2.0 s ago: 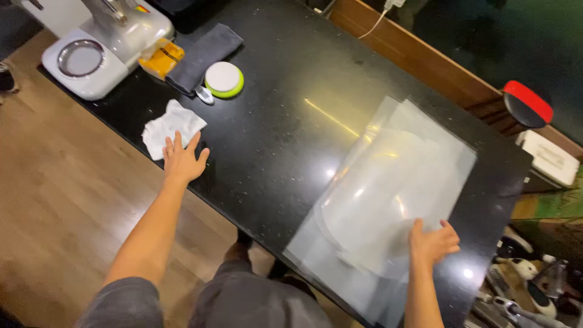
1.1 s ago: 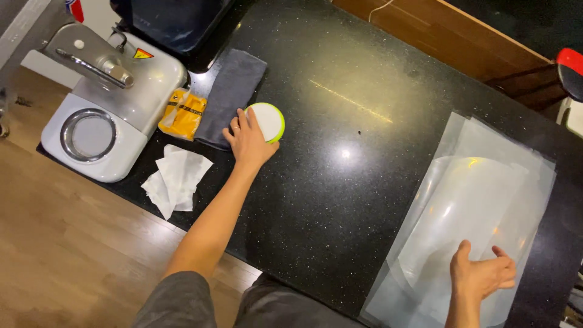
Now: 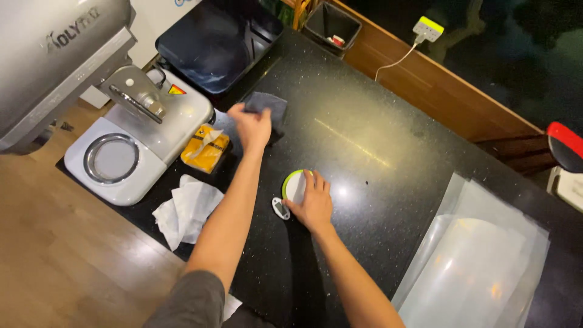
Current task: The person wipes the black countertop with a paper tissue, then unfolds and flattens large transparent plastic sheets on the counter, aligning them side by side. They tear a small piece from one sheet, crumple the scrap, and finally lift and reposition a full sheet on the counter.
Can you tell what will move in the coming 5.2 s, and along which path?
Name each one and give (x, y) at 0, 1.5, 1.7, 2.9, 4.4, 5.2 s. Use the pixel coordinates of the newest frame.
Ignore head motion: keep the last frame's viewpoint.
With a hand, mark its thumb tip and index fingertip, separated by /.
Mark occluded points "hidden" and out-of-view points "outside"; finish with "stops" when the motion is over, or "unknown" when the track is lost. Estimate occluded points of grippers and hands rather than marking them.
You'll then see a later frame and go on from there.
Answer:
white paper tissue: (187, 210) (186, 172) (184, 162) (175, 168) stops
green and white kitchen scale: (297, 189) (253, 97) stops
yellow wet wipes pack: (205, 149) (206, 146) (214, 135) stops
stack of clear plastic sheets: (475, 260) (475, 260) (475, 260) (448, 314) (449, 308) (461, 300)
left hand: (266, 110)/(243, 105) (197, 184)/(189, 161) (193, 179)/(178, 159) (403, 312)/(384, 281) (401, 315)/(390, 299) (333, 292)/(326, 266)
right hand: (284, 203)/(307, 171) (288, 256)/(293, 246) (341, 303)/(346, 297) outside outside outside

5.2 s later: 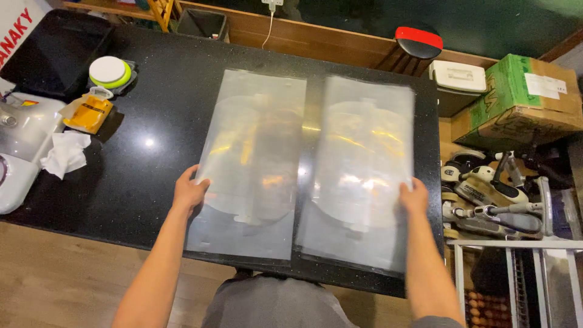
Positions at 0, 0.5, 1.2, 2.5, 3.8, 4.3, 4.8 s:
stack of clear plastic sheets: (361, 173) (380, 161) stops
clear plastic sheet with flaps: (250, 166) (243, 153) (222, 142) (192, 130) (238, 154) (234, 155) (229, 157)
left hand: (209, 182)/(201, 167) (224, 168)/(205, 149) (197, 164)/(186, 134) (227, 138)/(217, 116) (207, 93)/(192, 86) (212, 103)/(211, 80) (218, 98)/(211, 76)
right hand: (401, 183)/(412, 178) (396, 176)/(413, 168) (240, 161)/(265, 137) (191, 217)/(189, 228) (289, 104)/(298, 95) (277, 112)/(277, 86) (260, 99)/(273, 84)

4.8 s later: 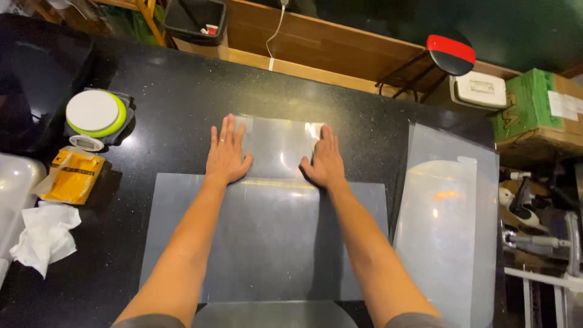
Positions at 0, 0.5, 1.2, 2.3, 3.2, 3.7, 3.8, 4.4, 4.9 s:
clear plastic sheet with flaps: (268, 237) (264, 243) (263, 223) (262, 210) (262, 214) (265, 223) (265, 223) (260, 227) (252, 236)
left hand: (249, 154)/(240, 124) (249, 149)/(234, 119) (248, 224)/(224, 191) (286, 275)/(281, 231) (320, 294)/(317, 228) (315, 293)/(315, 239) (315, 289)/(314, 239) (309, 287)/(307, 241) (268, 299)/(286, 247)
right hand: (303, 158)/(321, 138) (307, 160)/(327, 130) (344, 189)/(372, 179) (354, 215)/(380, 209) (351, 237)/(385, 240) (358, 290)/(385, 279) (358, 301)/(386, 293) (353, 280)/(371, 280) (314, 259)/(321, 238)

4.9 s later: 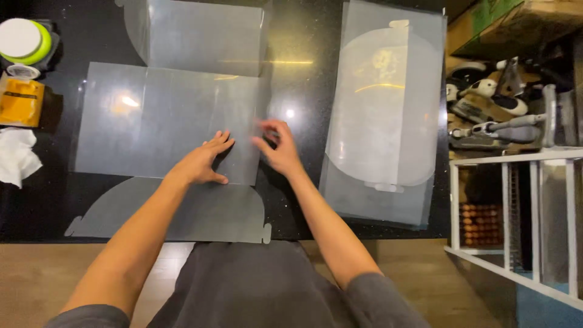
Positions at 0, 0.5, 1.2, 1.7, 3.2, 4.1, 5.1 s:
clear plastic sheet with flaps: (193, 125) (183, 127) (163, 127) (163, 127) (186, 113) (186, 110) (205, 94)
left hand: (224, 183)/(235, 139) (220, 183)/(220, 145) (198, 178)/(179, 138) (111, 154)/(78, 140) (176, 143)/(136, 100) (125, 138)/(128, 137) (135, 170)/(132, 157)
right hand: (254, 140)/(262, 124) (209, 140)/(235, 100) (212, 129)/(241, 99) (227, 139)/(251, 118) (126, 94)/(130, 66) (183, 170)/(198, 150) (268, 192)/(279, 180)

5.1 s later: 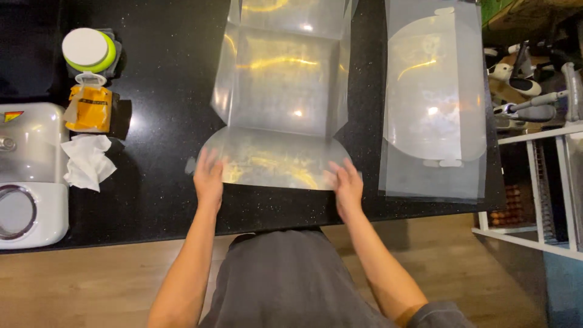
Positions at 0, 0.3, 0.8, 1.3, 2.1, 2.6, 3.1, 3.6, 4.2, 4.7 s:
clear plastic sheet with flaps: (282, 84) (281, 74) (276, 73) (275, 74) (275, 92) (279, 91) (268, 101) (277, 101) stops
left hand: (216, 162)/(207, 152) (232, 175)/(234, 145) (263, 188)/(240, 138) (255, 188)/(237, 131) (228, 173)/(213, 164) (309, 158)/(305, 141) (338, 146)/(332, 141) (345, 141)/(340, 140) (347, 140)/(338, 141) (338, 140)/(335, 138)
right hand: (343, 167)/(345, 159) (329, 167)/(335, 142) (300, 191)/(321, 147) (317, 186)/(323, 136) (349, 158)/(350, 152) (338, 126)/(357, 110) (359, 126)/(345, 126) (352, 128)/(338, 131) (353, 130)/(338, 134) (347, 129)/(334, 131)

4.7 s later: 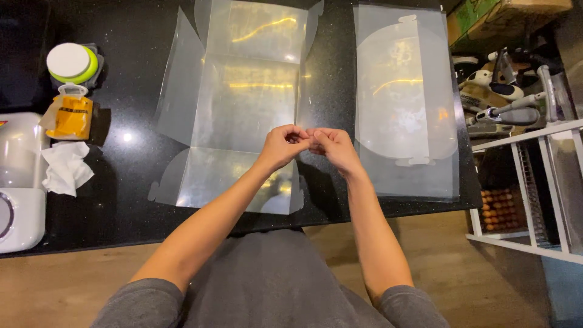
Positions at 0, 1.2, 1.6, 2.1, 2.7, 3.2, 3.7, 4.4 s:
clear plastic sheet with flaps: (247, 106) (252, 110) (256, 116) (254, 128) (262, 122) (261, 118) (250, 128) (241, 126)
left hand: (308, 142)/(306, 140) (295, 146)/(287, 151) (308, 152)/(301, 154) (290, 160)/(283, 160) (300, 157)/(305, 150) (320, 120)/(313, 117) (307, 130)/(300, 135) (292, 129)/(290, 108)
right hand: (316, 131)/(306, 134) (313, 142)/(322, 145) (332, 142)/(339, 141) (332, 142)/(344, 142) (319, 121)/(331, 125) (328, 120)/(332, 119) (307, 122)/(335, 91) (330, 106)/(329, 85)

